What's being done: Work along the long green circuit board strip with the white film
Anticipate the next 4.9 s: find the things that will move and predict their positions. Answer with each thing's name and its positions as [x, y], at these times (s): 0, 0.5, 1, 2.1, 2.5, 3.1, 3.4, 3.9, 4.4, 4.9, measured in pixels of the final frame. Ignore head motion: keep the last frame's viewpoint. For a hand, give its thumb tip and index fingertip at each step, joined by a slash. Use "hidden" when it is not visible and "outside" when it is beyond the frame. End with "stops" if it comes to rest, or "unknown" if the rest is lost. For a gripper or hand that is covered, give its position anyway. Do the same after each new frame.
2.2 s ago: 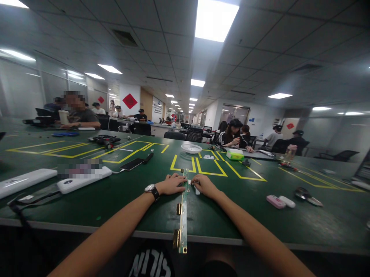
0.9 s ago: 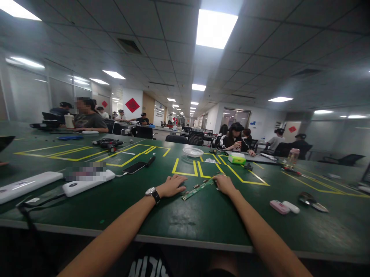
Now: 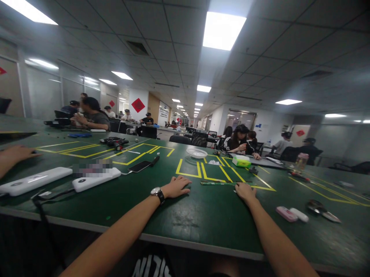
long green circuit board strip: [219, 184] [189, 219] [189, 220] [189, 219] [186, 220] [188, 219] [193, 202] [217, 184] [204, 195] [190, 216]
white film ribbon: [235, 192] [235, 192] [234, 192] [204, 200] [206, 200] [237, 197] stops
right hand: [237, 185]/[236, 187] [196, 194]/[189, 192] [236, 188]/[236, 188] [200, 194]/[197, 194] [199, 192]/[195, 194] [199, 190]/[194, 191] [212, 186]/[207, 186] [240, 186]/[234, 184] [224, 186]/[216, 185] [214, 183]/[210, 183]

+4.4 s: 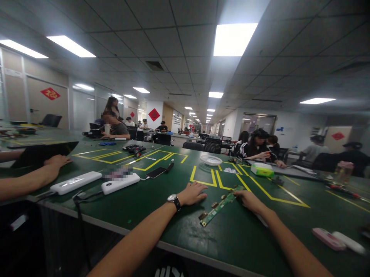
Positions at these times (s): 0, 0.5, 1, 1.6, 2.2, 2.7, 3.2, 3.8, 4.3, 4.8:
long green circuit board strip: [220, 205] [206, 228] [206, 229] [205, 230] [206, 230] [205, 231] [205, 231] [205, 231] [230, 213] [235, 203]
white film ribbon: [262, 220] [262, 220] [237, 208] [227, 211] [226, 212] [226, 212] [229, 213] [276, 213] stops
left hand: [207, 196]/[209, 189] [208, 204]/[209, 194] stops
right hand: [243, 198]/[233, 195] [230, 193]/[226, 193] [234, 199]/[230, 199] [215, 202]/[212, 202] [214, 202]/[211, 202] [214, 202]/[211, 202] [213, 202]/[211, 201] [217, 201]/[208, 198] [236, 197]/[230, 196] [256, 197]/[252, 196]

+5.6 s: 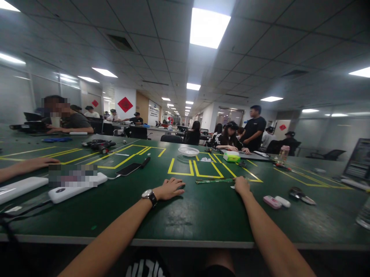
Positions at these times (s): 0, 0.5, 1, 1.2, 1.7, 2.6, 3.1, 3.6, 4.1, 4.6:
long green circuit board strip: [215, 181] [214, 180] [214, 181] [212, 180] [182, 209] [181, 209] [181, 211] [180, 212] stops
white film ribbon: [233, 187] [233, 187] [233, 187] [233, 187] [233, 187] [196, 194] [196, 195] [195, 196] [197, 196] [198, 196]
right hand: [237, 182]/[232, 180] [234, 182]/[231, 180] [230, 179]/[230, 178] [225, 178]/[226, 180] [186, 192]/[179, 189] [197, 185]/[192, 187] [192, 189]/[188, 186] [192, 188]/[189, 189] stops

